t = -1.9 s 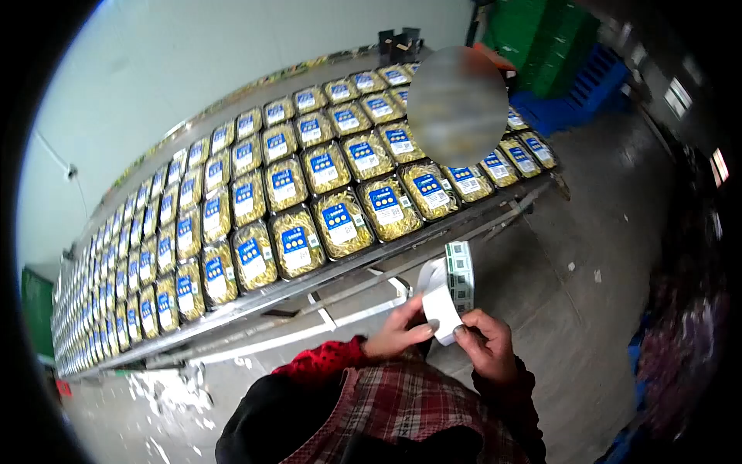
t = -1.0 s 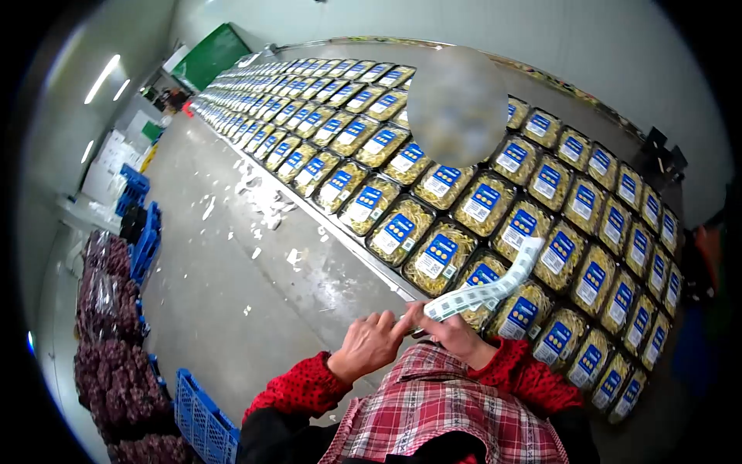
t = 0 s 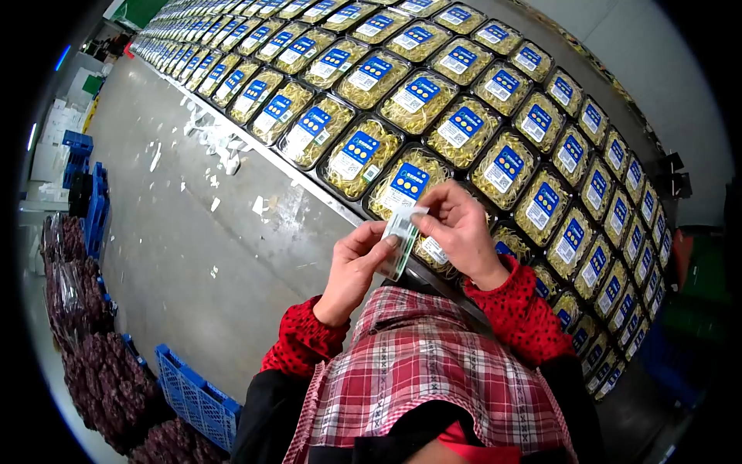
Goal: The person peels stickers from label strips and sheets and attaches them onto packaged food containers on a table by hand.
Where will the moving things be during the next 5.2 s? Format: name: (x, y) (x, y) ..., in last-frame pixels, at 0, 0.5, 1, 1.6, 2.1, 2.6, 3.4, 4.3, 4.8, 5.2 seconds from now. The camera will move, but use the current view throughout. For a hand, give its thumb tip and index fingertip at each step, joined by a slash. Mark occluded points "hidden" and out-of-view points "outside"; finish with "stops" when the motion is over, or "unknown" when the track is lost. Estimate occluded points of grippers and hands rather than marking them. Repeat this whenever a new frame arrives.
long strip of green-and-white labels: (400, 241) (376, 201) (333, 157) (312, 164) (324, 164) (320, 161) (362, 181) (395, 182) (399, 197) (390, 200)
small green-and-white sticker: hidden hidden hidden hidden (326, 154) (383, 83) stops
small green-and-white sticker: hidden hidden hidden hidden hidden hidden hidden hidden (408, 178) (429, 163)
left hand: (391, 235)/(399, 234) (370, 194)/(374, 198) (331, 157)/(331, 159) (308, 157)/(308, 159) (327, 169)/(330, 164) (322, 158)/(324, 155) (368, 171)/(356, 179) (399, 180)/(396, 182) (402, 190)/(399, 190) (399, 193)/(395, 192)
right hand: (414, 218)/(421, 206) (390, 195)/(385, 189) (344, 151)/(339, 138) (315, 159)/(315, 144) (335, 150)/(339, 148) (384, 82)/(392, 86) (430, 107)/(431, 110) (413, 176)/(414, 169) (416, 184)/(414, 177) (428, 169)/(433, 168)

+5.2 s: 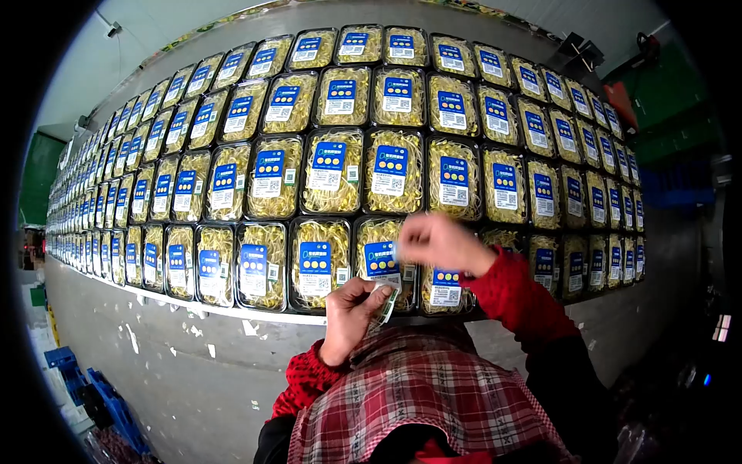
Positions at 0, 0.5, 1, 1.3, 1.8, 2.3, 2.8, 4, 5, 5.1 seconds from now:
long strip of green-and-white labels: (384, 303) (381, 302) (419, 310) (440, 313) (427, 315) (477, 313) (510, 297) (557, 272) (591, 285) (591, 300)
small green-and-white sticker: (398, 249) (415, 174) (415, 174) (415, 174) (415, 174) (415, 174) (415, 174) (415, 174) hidden hidden
small green-and-white sticker: hidden hidden (424, 285) (479, 186) stops
small green-and-white sticker: hidden hidden hidden hidden hidden (509, 245) (520, 189) stops
left hand: (388, 292)/(383, 291) (380, 284)/(379, 284) (420, 286)/(416, 291) (442, 300)/(438, 302) (423, 304)/(416, 312) (475, 297)/(471, 303) (505, 282)/(502, 285) (553, 253)/(549, 253) (590, 285)/(587, 283) (591, 302)/(588, 301)
right hand: (401, 256)/(404, 251) (416, 194)/(424, 182) (430, 288)/(431, 283) (482, 187)/(482, 189) (434, 301)/(428, 290) (511, 249)/(512, 249) (524, 210)/(530, 212) (565, 254)/(564, 247) (594, 289)/(594, 281) (593, 303)/(595, 295)

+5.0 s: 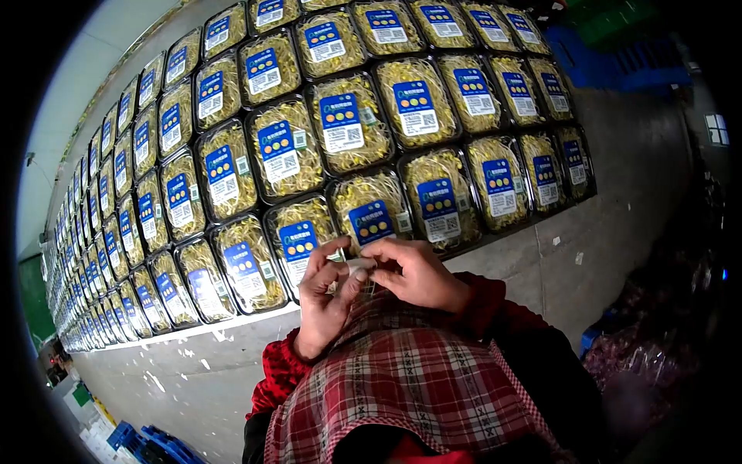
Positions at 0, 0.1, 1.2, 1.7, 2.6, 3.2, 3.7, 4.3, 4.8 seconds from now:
long strip of green-and-white labels: (361, 271) (384, 290) (482, 210) (510, 199) (538, 182) (556, 180) (553, 178) (563, 166) (576, 156)
small green-and-white sticker: hidden (385, 285) (442, 100) stops
small green-and-white sticker: hidden hidden (477, 186) (498, 90) (453, 96) stops
small green-and-white sticker: hidden hidden hidden hidden hidden (541, 165) (531, 97) (497, 92) (497, 92)
small green-and-white sticker: hidden hidden hidden hidden hidden hidden hidden (561, 144) (567, 90)
left hand: (355, 272)/(352, 269) (386, 293)/(381, 290) (476, 197)/(468, 201) (506, 193)/(499, 198) (532, 156)/(525, 166) (553, 162)/(546, 165) (554, 166)/(548, 163) (561, 144)/(556, 146) (573, 136)/(566, 136)
right hand: (370, 276)/(368, 263) (395, 292)/(392, 280) (490, 192)/(482, 183) (499, 92)/(500, 97) (545, 153)/(538, 151) (559, 155)/(556, 150) (540, 89)/(540, 92) (565, 148)/(563, 141) (571, 89)/(571, 93)

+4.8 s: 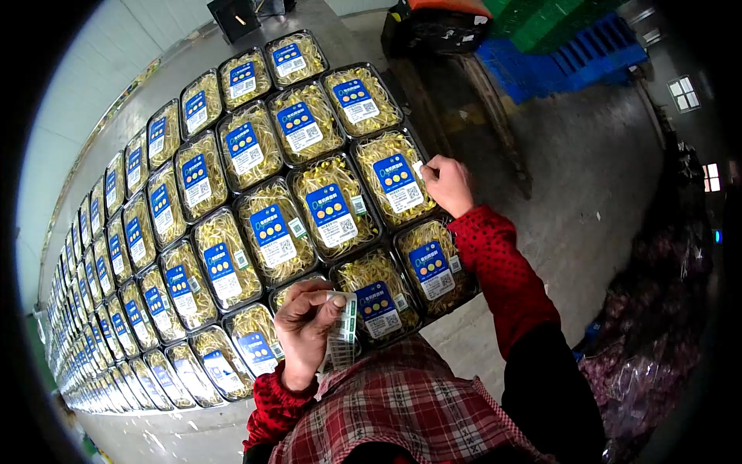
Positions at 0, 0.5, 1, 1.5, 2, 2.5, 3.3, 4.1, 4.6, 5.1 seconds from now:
long strip of green-and-white labels: (343, 327) (351, 310) (313, 306) (265, 238) (281, 254) (263, 277) (239, 294) (212, 323) (201, 322) (179, 331)
small green-and-white sticker: hidden (339, 267) (386, 99) (377, 93) (369, 87) (369, 87) (369, 87) hidden hidden hidden
small green-and-white sticker: hidden hidden hidden hidden (301, 144) (325, 112) stops
small green-and-white sticker: hidden hidden hidden hidden hidden hidden hidden hidden (178, 263) (214, 171)
left hand: (341, 301)/(338, 298) (333, 279)/(330, 277) (267, 264)/(270, 265) (259, 227)/(258, 221) (281, 222)/(277, 231) (253, 231)/(251, 229) (234, 261)/(234, 268) (197, 287)/(196, 282) (192, 292)/(193, 295) (166, 301)/(167, 301)
right hand: (423, 167)/(428, 170) (350, 268)/(344, 255) (389, 100)/(391, 101) (339, 117)/(339, 105) (304, 145)/(305, 146) (324, 108)/(332, 100) (264, 132)/(268, 132) (291, 127)/(288, 108) (183, 259)/(182, 253) (214, 167)/(221, 158)

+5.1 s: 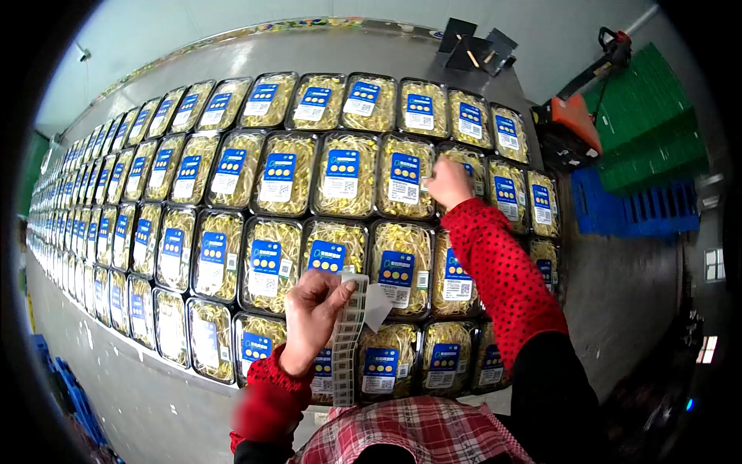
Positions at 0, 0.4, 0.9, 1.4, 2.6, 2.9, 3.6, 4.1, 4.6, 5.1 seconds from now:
long strip of green-and-white labels: (349, 325) (320, 325) (323, 314) (290, 345) (217, 313) (215, 308) (177, 331) (142, 298) (140, 304) (114, 299)
small green-and-white sticker: hidden (332, 270) (367, 174) (366, 176) (366, 176) (366, 176) hidden hidden hidden hidden
small green-and-white sticker: hidden hidden hidden (279, 294) (277, 185) (277, 185) (277, 185) hidden hidden hidden
small green-and-white sticker: hidden hidden hidden hidden (208, 282) (238, 176) (239, 178) (239, 178) (239, 178) hidden
small green-and-white sticker: hidden hidden hidden hidden hidden hidden (140, 304) (193, 173) (143, 187) hidden
small green-and-white sticker: hidden hidden hidden hidden hidden hidden hidden hidden (122, 272) (128, 195)
left hand: (350, 286)/(344, 285) (330, 273)/(326, 276) (325, 284)/(321, 288) (286, 298)/(283, 296) (214, 285)/(213, 290) (209, 288)/(209, 297) (171, 304)/(172, 305) (140, 275)/(142, 278) (141, 280)/(140, 280) (114, 272)/(114, 274)
right hand: (428, 180)/(437, 177) (341, 267)/(338, 265) (367, 175)/(377, 175) (296, 290)/(292, 284) (213, 277)/(221, 275) (238, 171)/(245, 170) (171, 297)/(173, 292) (200, 171)/(209, 169) (140, 275)/(139, 270) (140, 194)/(145, 196)

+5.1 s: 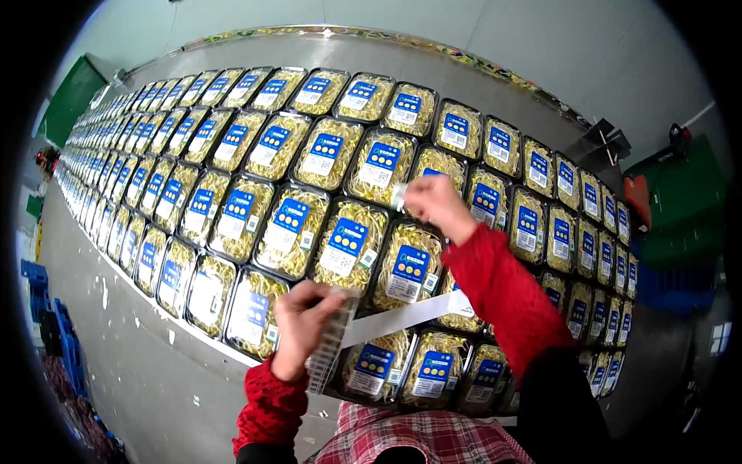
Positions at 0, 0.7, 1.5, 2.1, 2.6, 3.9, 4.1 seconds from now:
long strip of green-and-white labels: (334, 334) (261, 290) (262, 279) (236, 294) (225, 291) (190, 271) (184, 264)
small green-and-white sticker: (398, 195) (388, 169) (388, 169) hidden hidden hidden hidden
small green-and-white sticker: hidden (246, 235) (259, 216) (320, 166) (293, 154) hidden hidden
small green-and-white sticker: hidden hidden hidden hidden hidden (220, 161) (243, 147)
left hand: (341, 294)/(336, 297) (271, 249)/(271, 249) (269, 247)/(266, 252) (238, 261)/(238, 261) (231, 259)/(230, 266) (198, 238)/(199, 241) (193, 233)/(193, 235)
right hand: (402, 197)/(403, 201) (279, 240)/(276, 236) (283, 217)/(285, 219) (327, 169)/(338, 164) (237, 254)/(241, 251) (221, 162)/(229, 164) (243, 142)/(252, 144)

